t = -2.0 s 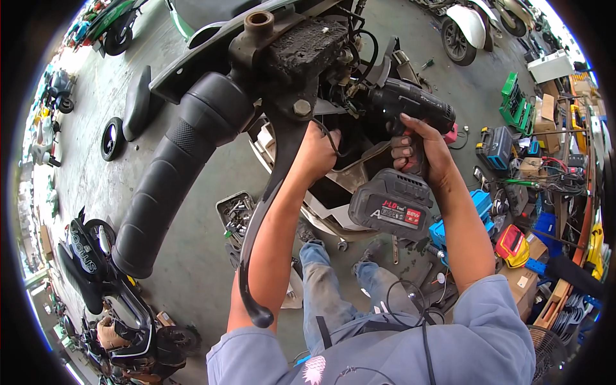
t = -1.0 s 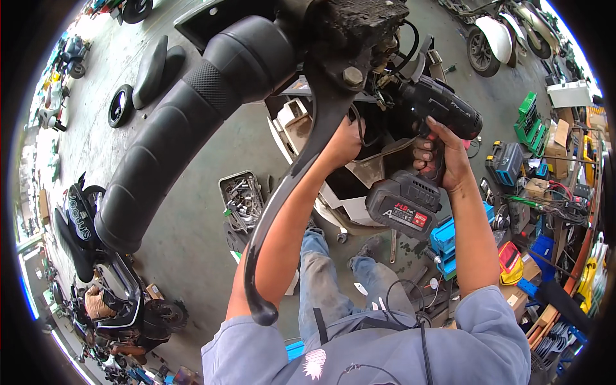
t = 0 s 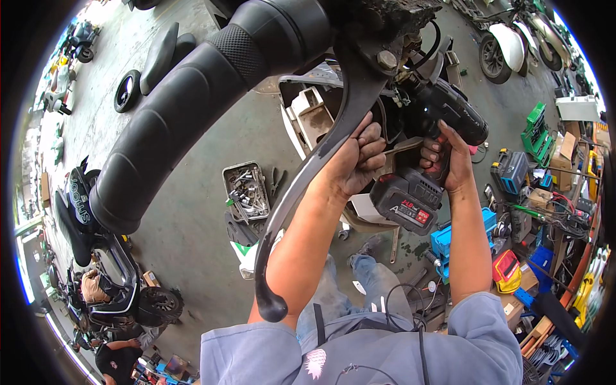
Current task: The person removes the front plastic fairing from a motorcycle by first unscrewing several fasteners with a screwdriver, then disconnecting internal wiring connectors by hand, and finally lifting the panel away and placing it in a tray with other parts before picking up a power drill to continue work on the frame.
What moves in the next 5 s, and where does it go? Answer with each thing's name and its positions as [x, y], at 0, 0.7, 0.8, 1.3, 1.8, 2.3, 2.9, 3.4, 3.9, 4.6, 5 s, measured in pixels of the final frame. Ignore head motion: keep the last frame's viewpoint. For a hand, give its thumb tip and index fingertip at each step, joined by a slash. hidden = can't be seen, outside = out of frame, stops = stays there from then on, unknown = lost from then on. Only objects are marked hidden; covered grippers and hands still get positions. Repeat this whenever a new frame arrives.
black cordless impact wrench: [436, 154] [441, 152] [442, 150] [456, 164] [467, 187] [466, 182] [429, 149] [434, 151] [438, 158] [437, 154] [435, 153]
silver combination spanner: hidden [315, 194] [289, 212] [290, 163] [314, 136] [281, 143] [277, 195] [345, 108] [360, 99] [352, 103] hidden
left hand: [367, 113]/[362, 126] [313, 226]/[318, 197] [291, 239]/[292, 212] [292, 173]/[293, 162] [314, 146]/[311, 133] [290, 151]/[290, 154] [286, 151]/[291, 129] [376, 124]/[373, 104] [389, 109]/[389, 102] [389, 114]/[394, 116] [389, 118]/[392, 117]
right hand: [444, 121]/[441, 134] [448, 116]/[448, 135] [452, 113]/[451, 131] [474, 114]/[455, 115] [489, 125]/[469, 125] [489, 126]/[470, 127] [435, 116]/[438, 131] [435, 126]/[435, 137] [440, 140]/[438, 151] [446, 137]/[445, 149] [441, 136]/[438, 146]

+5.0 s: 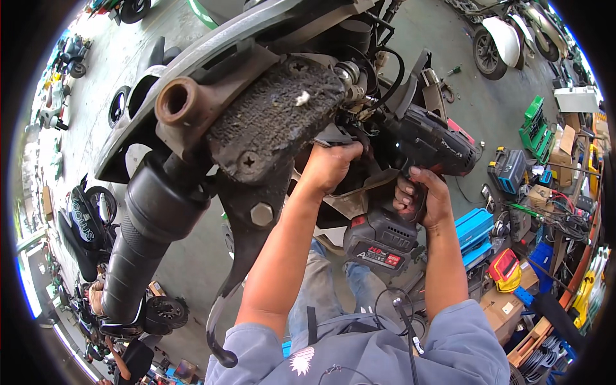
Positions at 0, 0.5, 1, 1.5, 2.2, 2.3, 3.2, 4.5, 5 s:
black cordless impact wrench: [409, 185] [410, 186] [415, 184] [420, 190] [370, 293] [339, 310] [312, 328] [315, 319] [310, 314]
silver combination spanner: hidden hidden hidden hidden [298, 277] [295, 301] [280, 304] [290, 296] [285, 290]
left hand: [360, 149]/[364, 148] [357, 154]/[364, 155] [352, 153]/[358, 154] [355, 152]/[359, 154] [298, 273]/[335, 229] [274, 273]/[306, 266] [283, 308]/[303, 313] [294, 298]/[312, 304] [289, 295]/[308, 299]
right hand: [415, 167]/[413, 176] [419, 166]/[410, 172] [421, 164]/[406, 170] [428, 168]/[412, 170] [358, 305]/[354, 273] [354, 314]/[343, 281] [378, 97]/[373, 92] [361, 102]/[365, 91] [372, 99]/[373, 92]

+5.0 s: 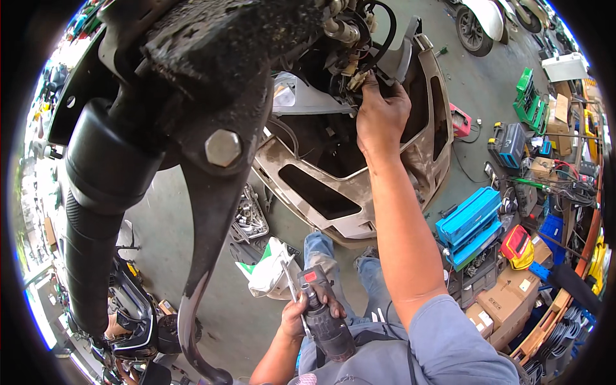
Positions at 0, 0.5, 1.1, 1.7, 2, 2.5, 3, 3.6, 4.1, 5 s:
black cordless impact wrench: [325, 318] [320, 317] [320, 313] [319, 312] [302, 309] [354, 327] [365, 326] [342, 344] [320, 331] [317, 287]
silver combination spanner: [295, 294] [292, 298] [298, 291] [296, 285] [288, 269] [345, 288] [347, 303] [302, 338] [271, 330] [281, 284]
left hand: [299, 298]/[321, 301] [294, 297]/[316, 303] [301, 288]/[322, 297] [301, 284]/[321, 292] [292, 280]/[307, 288] [352, 294]/[363, 299] [353, 311]/[370, 310] [303, 337]/[323, 333] [270, 326]/[285, 323] [282, 279]/[292, 276]
right hand: [366, 70]/[366, 64] [368, 72]/[366, 72] [359, 73]/[360, 68] [366, 75]/[368, 76] [334, 80]/[333, 80] [308, 98]/[306, 80] [344, 104]/[354, 97] [387, 200]/[345, 187] [273, 247]/[272, 239] [304, 137]/[298, 119]

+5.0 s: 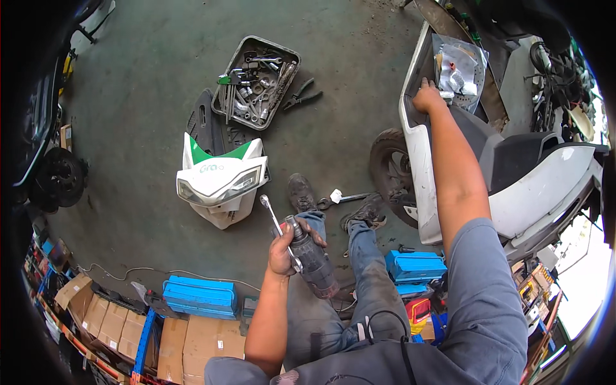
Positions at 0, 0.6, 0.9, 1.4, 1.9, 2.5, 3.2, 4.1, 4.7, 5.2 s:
black cordless impact wrench: [310, 258] [322, 197] [332, 179] [305, 162] [304, 161] [304, 161] [304, 161] [304, 161] hidden hidden
silver combination spanner: [278, 229] [305, 165] [317, 154] [266, 149] hidden hidden hidden hidden hidden hidden
left hand: [287, 223]/[306, 230] [319, 159]/[326, 165] [323, 150]/[334, 155] [278, 153]/[275, 155] [289, 189]/[273, 179] [195, 302]/[193, 290] unknown
right hand: [418, 96]/[426, 78] [348, 234]/[358, 219] [326, 198]/[347, 173] [305, 176]/[324, 155] [318, 217]/[329, 200] [531, 262]/[529, 246] unknown

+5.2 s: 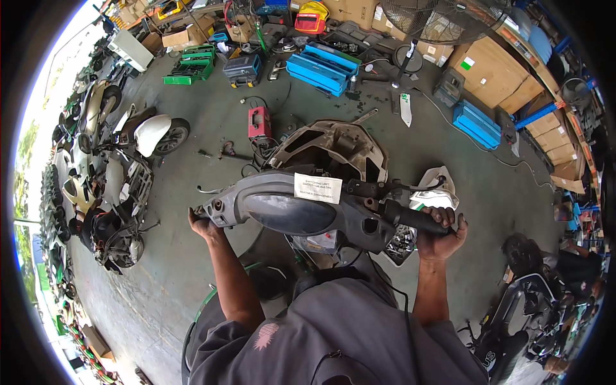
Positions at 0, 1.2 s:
scooter handlebar assembly: [298, 210] [274, 260]
left hand: [190, 208]/[196, 211] [171, 246]/[176, 247]
right hand: [464, 216]/[454, 225] [474, 274]/[466, 289]

